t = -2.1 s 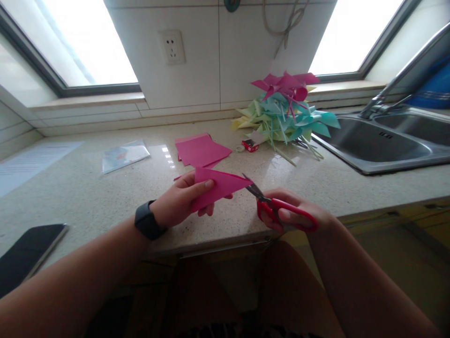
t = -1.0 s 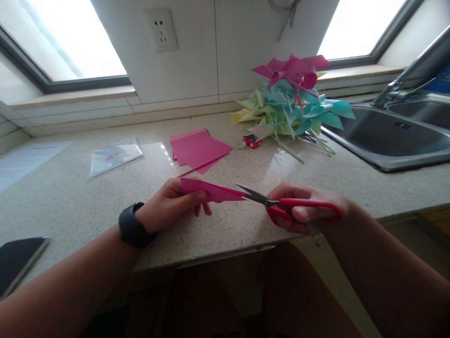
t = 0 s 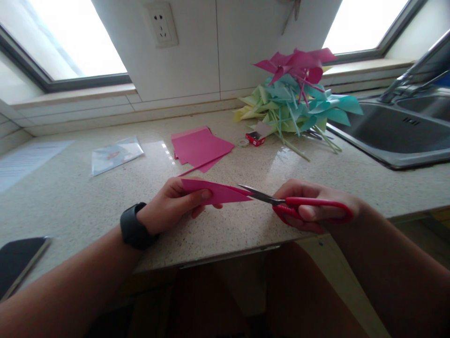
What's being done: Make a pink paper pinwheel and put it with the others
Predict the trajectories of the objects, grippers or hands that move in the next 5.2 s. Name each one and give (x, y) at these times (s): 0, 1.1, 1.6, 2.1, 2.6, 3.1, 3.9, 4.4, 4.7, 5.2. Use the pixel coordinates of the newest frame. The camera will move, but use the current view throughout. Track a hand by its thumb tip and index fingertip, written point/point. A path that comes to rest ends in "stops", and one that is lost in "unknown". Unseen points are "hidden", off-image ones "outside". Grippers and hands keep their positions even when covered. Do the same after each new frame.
folded pink paper: (214, 192) (215, 193) (221, 197) (221, 198) (226, 202) (228, 204) (235, 210) (240, 214) stops
red-handled scissors: (288, 204) (286, 207) (284, 208) (283, 208) (281, 211) (281, 213) (282, 216) stops
left hand: (211, 193)/(218, 201) (212, 194)/(219, 201) (218, 201)/(225, 206) (219, 200)/(226, 206) (221, 205)/(229, 212) (224, 206)/(231, 214) (230, 215)/(238, 223) (236, 221)/(242, 231) (236, 220)/(242, 229) (236, 218)/(242, 227)
right hand: (304, 214)/(307, 227) (303, 218)/(305, 228) (304, 222)/(302, 228) (302, 223)/(300, 229) (304, 231)/(299, 231) (306, 236)/(300, 231) (315, 246)/(300, 233) (309, 250)/(297, 235) stops

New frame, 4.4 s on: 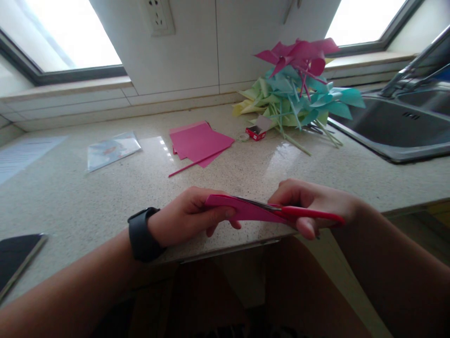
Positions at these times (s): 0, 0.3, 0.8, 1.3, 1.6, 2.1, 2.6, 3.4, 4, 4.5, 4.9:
folded pink paper: (241, 208) (241, 209) (241, 208) (234, 197) (222, 185) (218, 181) (218, 181) (218, 186) (223, 192) stops
red-handled scissors: (283, 210) (283, 211) (283, 210) (314, 199) (321, 213) (310, 207) (309, 208) (307, 208) stops
left hand: (237, 215)/(243, 225) (238, 214)/(244, 223) (237, 212)/(243, 221) (232, 203)/(238, 207) (224, 187)/(228, 196) (217, 183)/(225, 189) (219, 184)/(224, 191) (218, 187)/(225, 187) (223, 193)/(230, 197) (211, 181)/(224, 205) (208, 182)/(223, 206)
right hand: (315, 243)/(300, 229) (312, 242)/(302, 229) (311, 242)/(302, 229) (365, 222)/(326, 231) (378, 243)/(325, 238) (350, 226)/(328, 239) (344, 224)/(325, 237) (349, 229)/(329, 237) (353, 232)/(323, 235) (354, 230)/(329, 235) (351, 228)/(326, 235)

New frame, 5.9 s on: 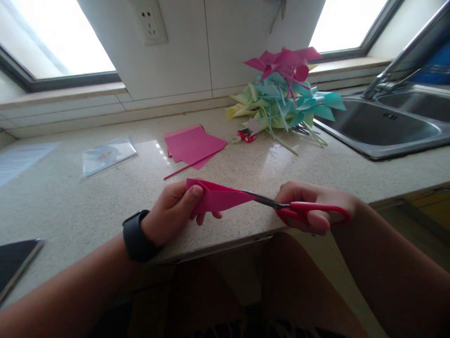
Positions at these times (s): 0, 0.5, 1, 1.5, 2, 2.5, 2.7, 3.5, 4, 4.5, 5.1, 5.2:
folded pink paper: (216, 197) (221, 198) (221, 200) (228, 204) (229, 205) (235, 212) (235, 213) (237, 210) (238, 195) (234, 199) (231, 199) (229, 200)
red-handled scissors: (292, 207) (290, 209) (286, 208) (289, 211) (285, 211) (288, 216) (287, 216) (286, 219) (310, 170) (300, 178) (299, 183) (301, 184)
left hand: (203, 185)/(218, 200) (212, 194)/(222, 199) (212, 197)/(224, 201) (221, 205)/(230, 209) (219, 206)/(235, 207) (226, 213)/(244, 205) (227, 214)/(244, 205) (224, 215)/(244, 199) (223, 206)/(244, 183) (202, 190)/(240, 186) (224, 193)/(225, 192) (222, 191)/(223, 189)
right hand: (328, 226)/(306, 228) (323, 229)/(304, 228) (315, 231)/(303, 227) (327, 233)/(303, 228) (321, 233)/(301, 228) (325, 248)/(305, 227) (319, 251)/(304, 227) (320, 257)/(302, 226) (283, 199)/(287, 193) (256, 194)/(268, 187) (255, 200)/(271, 201) (256, 201)/(273, 204)

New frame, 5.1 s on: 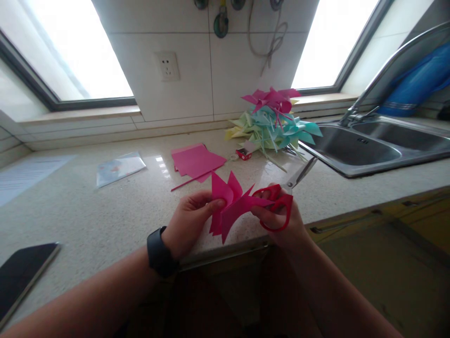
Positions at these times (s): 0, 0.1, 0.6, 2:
red-handled scissors: (282, 193) (283, 194) (283, 201) (277, 203)
left hand: (225, 201)/(226, 201) (224, 200)/(224, 198) (224, 197)/(221, 201) (221, 204)/(215, 191)
right hand: (249, 207)/(262, 208) (250, 208)/(264, 211) (250, 211)/(260, 213) (247, 222)/(254, 214)

